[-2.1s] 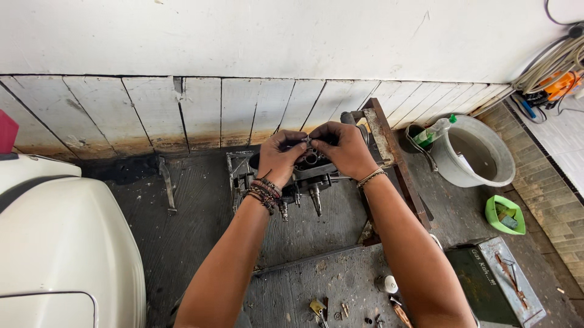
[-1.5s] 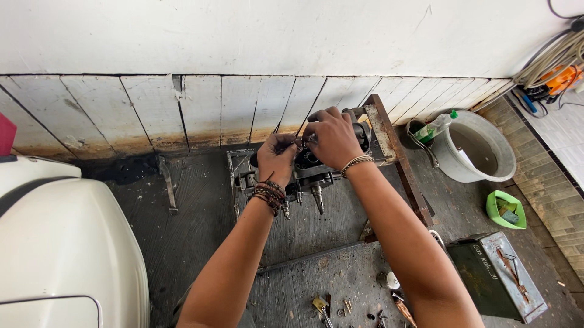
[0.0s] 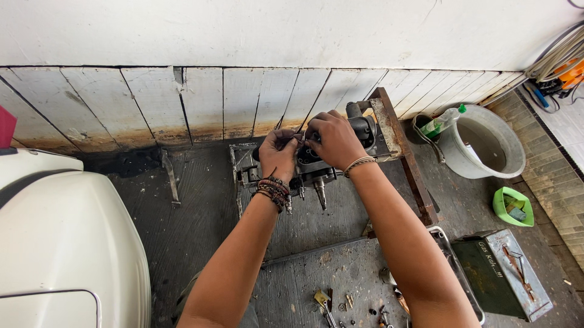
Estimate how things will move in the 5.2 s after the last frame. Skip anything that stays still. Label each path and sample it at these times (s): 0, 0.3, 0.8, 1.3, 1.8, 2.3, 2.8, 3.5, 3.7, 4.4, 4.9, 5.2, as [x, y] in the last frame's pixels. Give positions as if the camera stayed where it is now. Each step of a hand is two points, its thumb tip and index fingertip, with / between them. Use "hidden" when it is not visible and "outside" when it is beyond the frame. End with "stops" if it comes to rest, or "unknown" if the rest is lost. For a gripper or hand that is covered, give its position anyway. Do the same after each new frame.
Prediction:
right hand: [310, 143]/[311, 139] [311, 136]/[307, 126] [311, 139]/[305, 126] [312, 151]/[317, 137] [317, 141]/[323, 133] [308, 142]/[309, 133] [307, 142]/[308, 138] [306, 145]/[307, 137] [307, 142]/[309, 138] [307, 143]/[308, 138] [306, 141]/[307, 134] [306, 142]/[308, 139]

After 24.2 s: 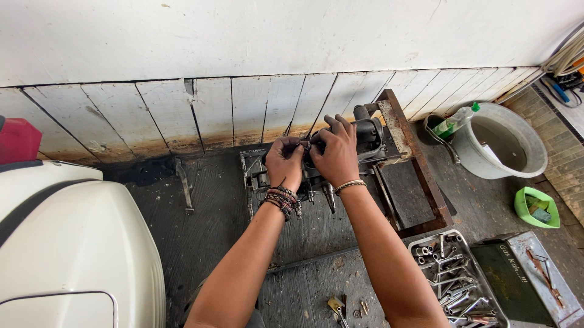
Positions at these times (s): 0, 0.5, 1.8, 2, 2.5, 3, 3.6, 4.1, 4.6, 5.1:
small metal engine part: [306, 144] [306, 143] [304, 144] [306, 136] [320, 132] [327, 126] hidden hidden hidden hidden
left hand: [300, 146]/[299, 140] [299, 146]/[299, 141] [295, 144]/[296, 138] [299, 136]/[301, 130] [318, 136]/[325, 122] [325, 135]/[325, 122] [325, 137]/[320, 126] [324, 136]/[319, 128] [323, 137]/[320, 128] [325, 136]/[323, 124]
right hand: [314, 149]/[314, 143] [314, 148]/[313, 141] [316, 139]/[317, 133] [338, 124]/[336, 118] [322, 131]/[318, 128] [331, 129]/[327, 122] [341, 120]/[335, 118] [336, 126]/[331, 123] stops

